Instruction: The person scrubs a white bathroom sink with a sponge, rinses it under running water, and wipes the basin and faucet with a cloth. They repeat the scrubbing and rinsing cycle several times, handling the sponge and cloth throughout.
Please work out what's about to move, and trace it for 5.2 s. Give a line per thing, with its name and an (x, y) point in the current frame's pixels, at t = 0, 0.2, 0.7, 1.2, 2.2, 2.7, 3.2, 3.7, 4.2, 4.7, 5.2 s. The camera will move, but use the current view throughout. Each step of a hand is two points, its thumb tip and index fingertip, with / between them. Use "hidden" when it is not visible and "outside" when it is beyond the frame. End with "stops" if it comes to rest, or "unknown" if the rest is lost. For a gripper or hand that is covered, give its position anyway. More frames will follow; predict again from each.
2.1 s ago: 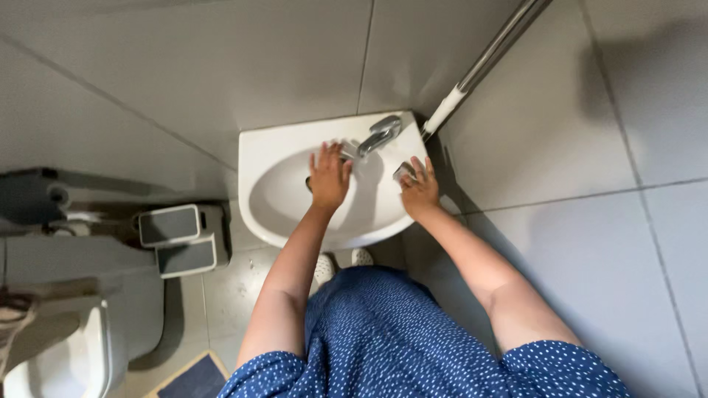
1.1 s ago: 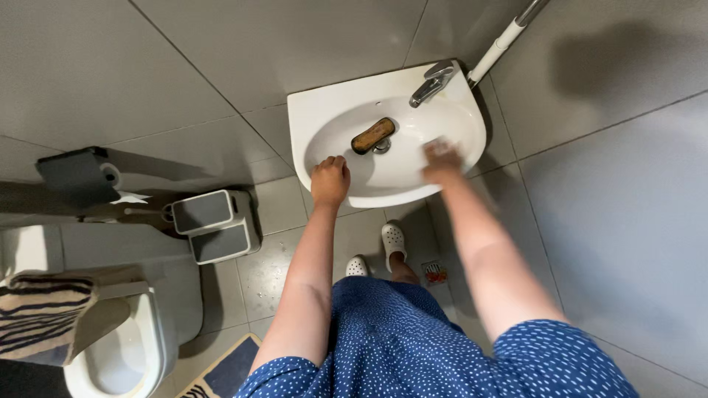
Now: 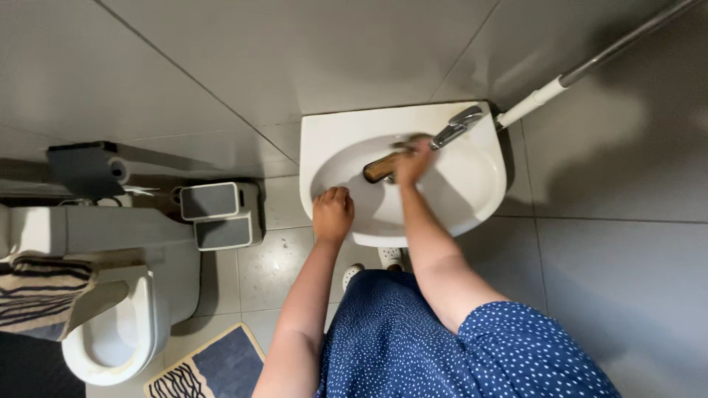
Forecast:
grey sponge cloth: (409, 144) (358, 157) (338, 179) (367, 205) (428, 198) (432, 201) (440, 204) (408, 147) (409, 164) (403, 163) (415, 178)
wooden scrub brush: (383, 168) (383, 168) (383, 168) (383, 168) (362, 145) (332, 134) stops
metal drain stopper: (394, 177) (394, 177) (394, 177) (394, 177) (394, 177) (400, 176) (394, 179) (397, 154) (395, 156) (389, 153) (345, 153)
left hand: (346, 198)/(346, 194) (347, 196)/(345, 189) (340, 192)/(323, 174) (340, 189)/(329, 173) (351, 166)/(346, 142) (400, 185)/(397, 167) (401, 173)/(397, 175) (407, 162)/(403, 156) (414, 152)/(403, 130) (410, 147)/(402, 135) (364, 146)/(356, 151)
right hand: (402, 141)/(415, 134) (359, 155)/(375, 143) (323, 195)/(322, 182) (371, 206)/(364, 201) (427, 207)/(417, 199) (435, 190)/(430, 185) (434, 215)/(430, 202) (415, 170)/(410, 150) (416, 176)/(407, 163) (409, 172)/(403, 155) (422, 183)/(420, 183)

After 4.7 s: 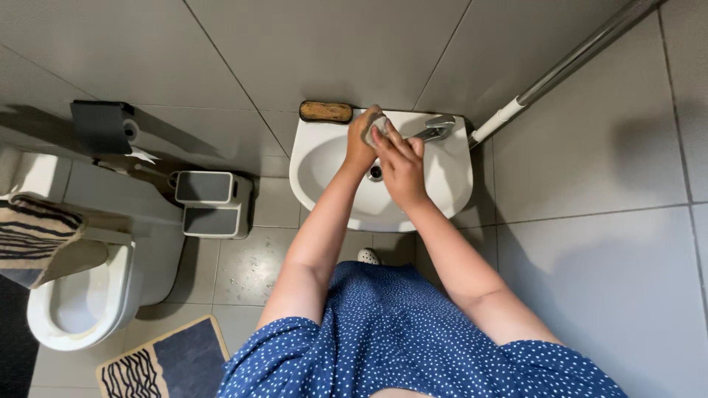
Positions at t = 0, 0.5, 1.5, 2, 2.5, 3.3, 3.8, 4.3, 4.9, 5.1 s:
grey sponge cloth: (377, 130) (394, 164) (362, 191) (375, 194) (382, 189) (377, 175) (366, 180) (432, 162) (396, 149) (336, 165)
metal drain stopper: (371, 133) (332, 127) (326, 177) (325, 177) (323, 176) (322, 177) (321, 176) stops
left hand: (389, 130)/(384, 119) (349, 122)/(342, 127) (331, 172)/(325, 175) (331, 171)/(325, 175) (329, 170)/(324, 173) stops
right hand: (382, 140)/(378, 123) (399, 168)/(397, 169) (370, 190)/(364, 188) (377, 193)/(373, 192) (387, 192)/(382, 190) (383, 176)/(381, 173) (371, 183)/(364, 179) (433, 169)/(432, 165) (399, 144)/(408, 139) (331, 167)/(335, 161)

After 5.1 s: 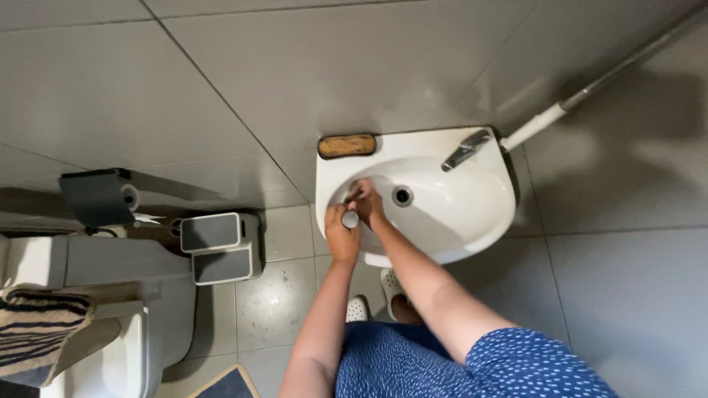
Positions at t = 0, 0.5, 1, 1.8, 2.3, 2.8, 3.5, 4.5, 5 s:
grey sponge cloth: (355, 191) (430, 218) (421, 226) (442, 199) (433, 195) (455, 191) (452, 174) (487, 163) (453, 142)
metal drain stopper: (350, 219) (399, 157) (415, 125) (407, 138) stops
left hand: (353, 207)/(348, 208) (404, 169)/(394, 153) (413, 137)/(416, 129) (484, 147)/(496, 141) (450, 162)/(433, 152) (461, 155)/(459, 143) (474, 153)/(470, 137) (458, 155)/(462, 141) (441, 163)/(442, 156)
right hand: (350, 195)/(353, 187) (431, 223)/(423, 217) (423, 232)/(420, 228) (451, 178)/(437, 183) (436, 168)/(423, 170) (466, 174)/(457, 170) (457, 151)/(448, 144) (496, 157)/(507, 152) (457, 140)/(454, 138)

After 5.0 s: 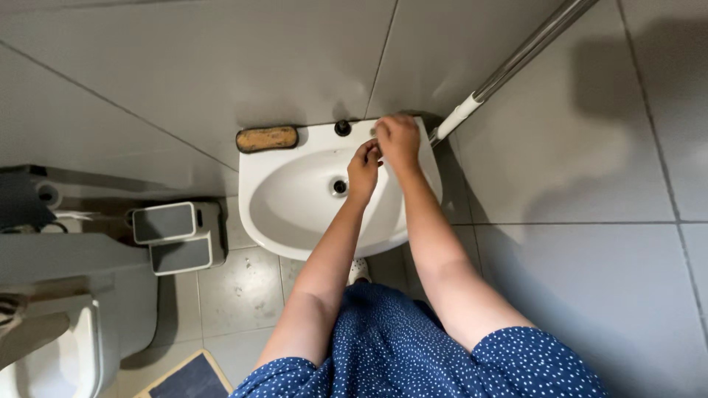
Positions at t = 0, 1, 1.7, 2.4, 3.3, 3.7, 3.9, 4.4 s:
grey sponge cloth: (383, 128) (385, 159) (384, 191) (384, 203) (284, 228) (286, 218) (301, 188) (311, 180)
left hand: (373, 150)/(376, 142) (376, 153)/(363, 137) (375, 178)/(381, 185) (260, 205)/(262, 188) (243, 208)/(238, 183) (249, 217)/(242, 189) (244, 210)/(237, 188) (245, 209)/(236, 188)
right hand: (386, 125)/(383, 123) (389, 149)/(377, 140) (388, 180)/(391, 168) (365, 220)/(372, 216) (284, 236)/(282, 220) (299, 230)/(285, 225) (298, 189)/(293, 176) (313, 186)/(298, 172)

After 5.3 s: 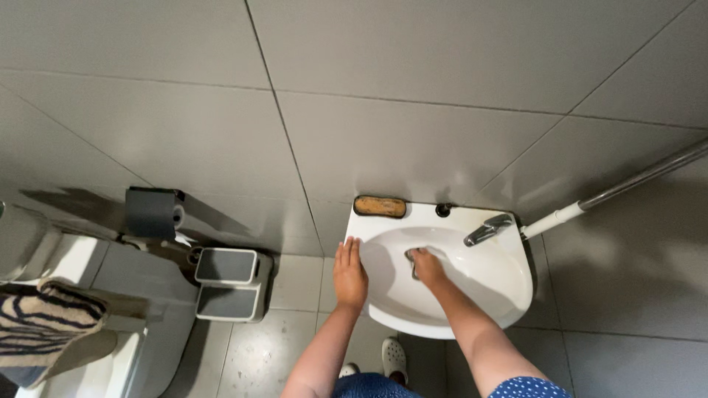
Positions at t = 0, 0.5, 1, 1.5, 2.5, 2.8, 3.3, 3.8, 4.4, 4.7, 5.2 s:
grey sponge cloth: (415, 262) (384, 277) (477, 291) (476, 288) (397, 243) (364, 268) (341, 278) (337, 281) (332, 284) (329, 286) (378, 296)
left hand: (355, 260)/(356, 239) (359, 257)/(359, 239) (354, 266)/(358, 241) (352, 268)/(357, 242) (356, 262)/(358, 242) (353, 254)/(349, 239) (333, 267)/(324, 254) (327, 215)/(337, 201) (328, 253)/(336, 237) (347, 300)/(332, 282) (385, 316)/(387, 298)
right hand: (417, 258)/(409, 252) (382, 268)/(381, 255) (451, 298)/(450, 292) (458, 298)/(451, 287) (380, 245)/(391, 233) (363, 274)/(359, 261) (351, 289)/(345, 276) (368, 271)/(367, 253) (378, 257)/(370, 248) (386, 308)/(384, 307) (392, 323)/(386, 322)

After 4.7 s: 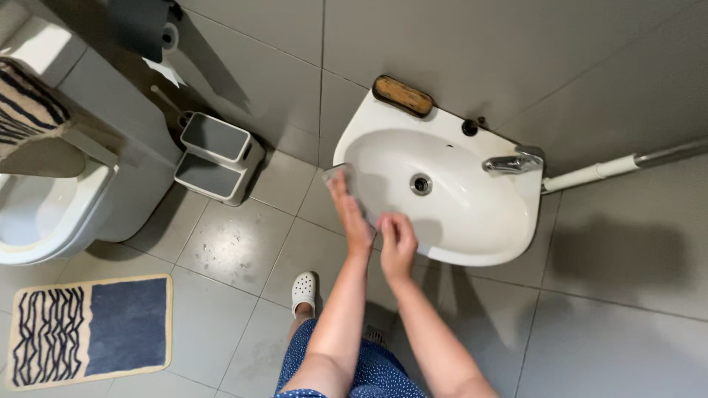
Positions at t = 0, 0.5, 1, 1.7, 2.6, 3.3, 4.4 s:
grey sponge cloth: (336, 177) (386, 206) (384, 208) (517, 256) (542, 201) (519, 193) (483, 271)
left hand: (351, 198)/(341, 174) (386, 229)/(395, 211) (368, 191)/(369, 179) (433, 225)/(431, 225) stops
right hand: (387, 224)/(385, 223) (385, 243)/(379, 241) (377, 225)/(390, 199) (496, 255)/(516, 243) (529, 210)/(535, 195) (515, 202)/(512, 184) (511, 289)/(498, 268)

